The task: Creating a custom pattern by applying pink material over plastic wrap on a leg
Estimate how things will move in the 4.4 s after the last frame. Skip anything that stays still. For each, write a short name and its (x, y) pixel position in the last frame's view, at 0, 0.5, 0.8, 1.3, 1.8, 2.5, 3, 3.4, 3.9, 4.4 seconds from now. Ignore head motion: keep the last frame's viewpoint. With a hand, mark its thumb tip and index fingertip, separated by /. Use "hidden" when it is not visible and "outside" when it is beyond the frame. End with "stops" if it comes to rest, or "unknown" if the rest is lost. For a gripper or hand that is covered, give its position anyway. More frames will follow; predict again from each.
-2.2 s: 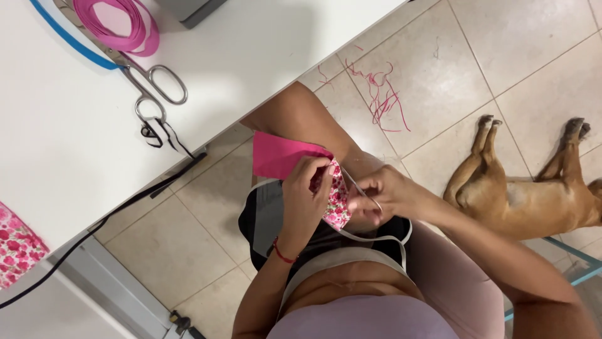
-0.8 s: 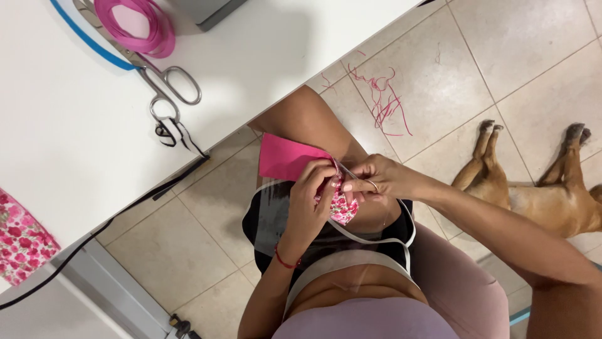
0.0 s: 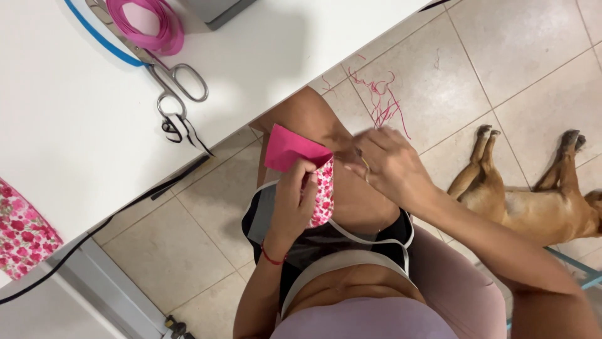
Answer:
pink fabric strip with floral reverse: (315, 164) (311, 156) (320, 154) (321, 150) (321, 148) (319, 152) (317, 151) (315, 152) (308, 144) (305, 144)
small metal scissors: (361, 159) (353, 165) (380, 151) (357, 177) (357, 174) (355, 174) (351, 172) (350, 171) (346, 167) (343, 164)
clear plastic sheet: (322, 223) (325, 221) (331, 217) (335, 206) (335, 203) stops
left hand: (312, 176)/(316, 176) (327, 165)/(327, 165) (327, 162)/(329, 160) (327, 159)/(335, 153) (325, 158)/(332, 157) (323, 161)/(330, 161) (318, 163)/(325, 163) (313, 163)/(319, 162) (324, 151)/(322, 147) (318, 151)/(319, 151)
right hand: (346, 168)/(358, 159) (334, 172)/(339, 163) (356, 158)/(362, 144) (344, 192)/(347, 197) (347, 191)/(353, 201) (345, 191)/(351, 198) (340, 189)/(347, 197) (338, 185)/(347, 195) (333, 182)/(342, 194) (330, 179)/(340, 189)

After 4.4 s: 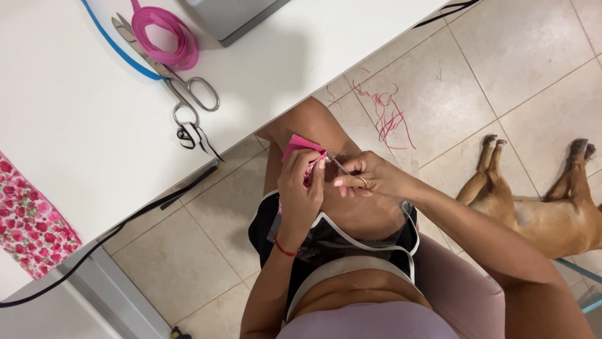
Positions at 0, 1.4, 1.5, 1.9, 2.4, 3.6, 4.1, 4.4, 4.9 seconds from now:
pink fabric strip with floral reverse: (309, 153) (306, 160) (306, 160) (301, 161) (298, 170) (304, 200) (357, 203) (370, 200) (350, 185)
small metal scissors: (346, 171) (332, 162) (332, 162) (327, 159) (323, 154) (346, 161) (436, 158) (454, 162) (456, 173)
left hand: (322, 159)/(323, 159) (309, 164)/(311, 164) (307, 164)/(310, 165) (299, 164)/(303, 165) (290, 167)/(292, 173) (286, 195)/(287, 197) (309, 214)/(309, 205) (299, 208)/(301, 209) (290, 244)/(290, 247)
right hand: (333, 186)/(344, 196) (318, 172)/(327, 188) (315, 169)/(324, 186) (313, 169)/(323, 187) (305, 162)/(316, 180) (324, 176)/(324, 163) (403, 162)/(413, 161) (428, 161)/(437, 166) (432, 169)/(434, 173)

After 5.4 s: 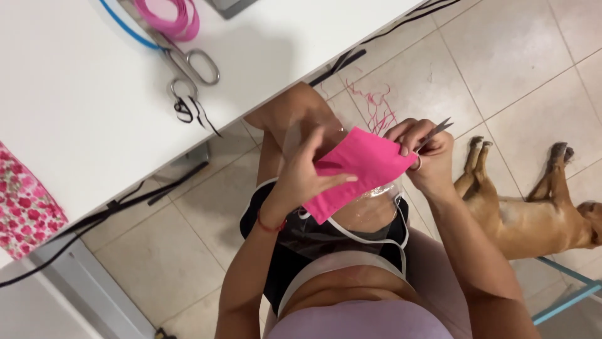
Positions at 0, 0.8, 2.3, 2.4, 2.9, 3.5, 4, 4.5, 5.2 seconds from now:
pink fabric strip with floral reverse: (358, 168) (326, 178) (322, 175) (323, 176) (323, 175) (324, 175) (324, 174) (327, 174) (340, 179)
small metal scissors: (426, 139) (370, 164) (360, 170) (361, 169) (375, 164) (371, 166) (367, 163) (377, 148) (362, 159)
left hand: (355, 179)/(326, 136) (319, 172)/(312, 157) (311, 172)/(305, 159) (312, 173)/(305, 161) (312, 172)/(305, 159) (311, 172)/(304, 159) (312, 170)/(305, 158) (316, 170)/(307, 157) (321, 173)/(319, 158)
right hand: (405, 161)/(406, 149) (349, 175)/(354, 163) (354, 168)/(355, 163) (354, 164)/(354, 160) (358, 159)/(358, 152) (352, 165)/(356, 156) (345, 166)/(352, 156) (351, 152)/(356, 148) (341, 153)/(343, 151)

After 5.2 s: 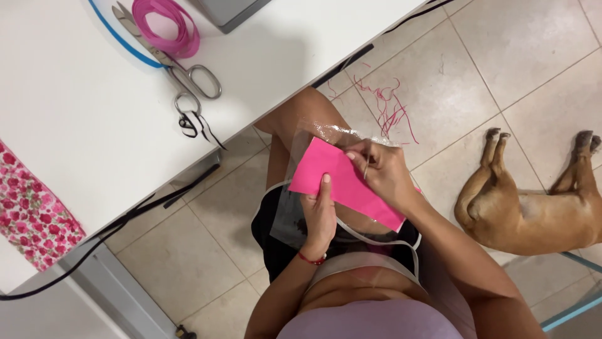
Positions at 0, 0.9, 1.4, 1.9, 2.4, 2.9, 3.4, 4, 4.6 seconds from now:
pink fabric strip with floral reverse: (346, 183) (345, 182) (310, 165) (311, 163) (312, 166) (315, 167) (233, 175) (123, 134) (123, 134)
small metal scissors: (367, 163) (381, 156) (389, 162) (389, 167) (406, 177) (448, 159) (375, 212) (420, 152) (347, 119)
left hand: (327, 177)/(325, 162) (321, 177)/(319, 163) (312, 176)/(307, 163) (334, 175)/(327, 158) (333, 175)/(323, 157) (336, 179)/(324, 162) (257, 209)/(247, 194) (252, 154)/(220, 145) (330, 138)/(327, 136)
right hand: (345, 158)/(348, 155) (357, 158)/(363, 150) (363, 170)/(368, 163) (366, 167)/(373, 164) (386, 175)/(395, 167) (438, 155)/(433, 133) (363, 228)/(354, 198) (394, 162)/(402, 138) (326, 139)/(337, 121)

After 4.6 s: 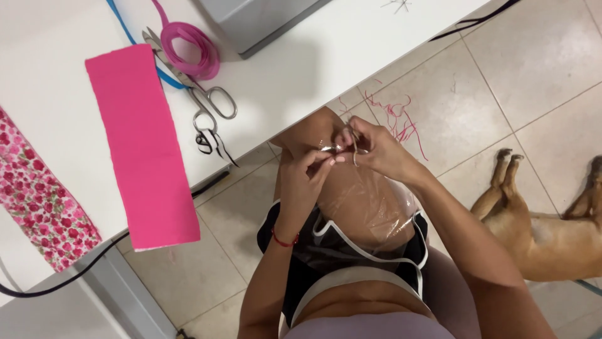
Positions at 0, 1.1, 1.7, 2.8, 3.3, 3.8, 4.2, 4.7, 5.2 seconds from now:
small metal scissors: (354, 144) (353, 143) (365, 125) (369, 146) (380, 121) (389, 130) (387, 131) (375, 139) (370, 149)
left hand: (336, 161)/(334, 159) (337, 160)/(336, 160) (340, 162)/(337, 159) (335, 161)/(335, 163) (332, 168)/(333, 170) (325, 163)/(324, 165) (322, 161)/(321, 164) stops
right hand: (332, 162)/(345, 145) (337, 162)/(347, 146) (343, 145)/(358, 132) (348, 164)/(359, 154) (357, 120)/(353, 114) (361, 146)/(364, 138) (355, 150)/(360, 132) (350, 147)/(349, 132) (347, 167)/(347, 151)

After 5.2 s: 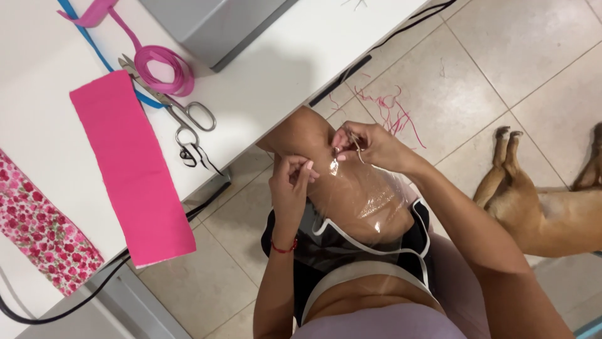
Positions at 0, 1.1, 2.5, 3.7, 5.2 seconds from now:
small metal scissors: (356, 143) (433, 116) (316, 159) (318, 162) (318, 156)
clear plastic sheet: (353, 202) (354, 145) (302, 187) (308, 184) (308, 183)
left hand: (308, 161)/(309, 165) (302, 191)/(305, 195) (295, 209)/(306, 199) (309, 213)/(309, 208) (300, 193)/(297, 193)
right hand: (335, 163)/(334, 148) (407, 132)/(416, 96) (300, 163)/(307, 128) stops

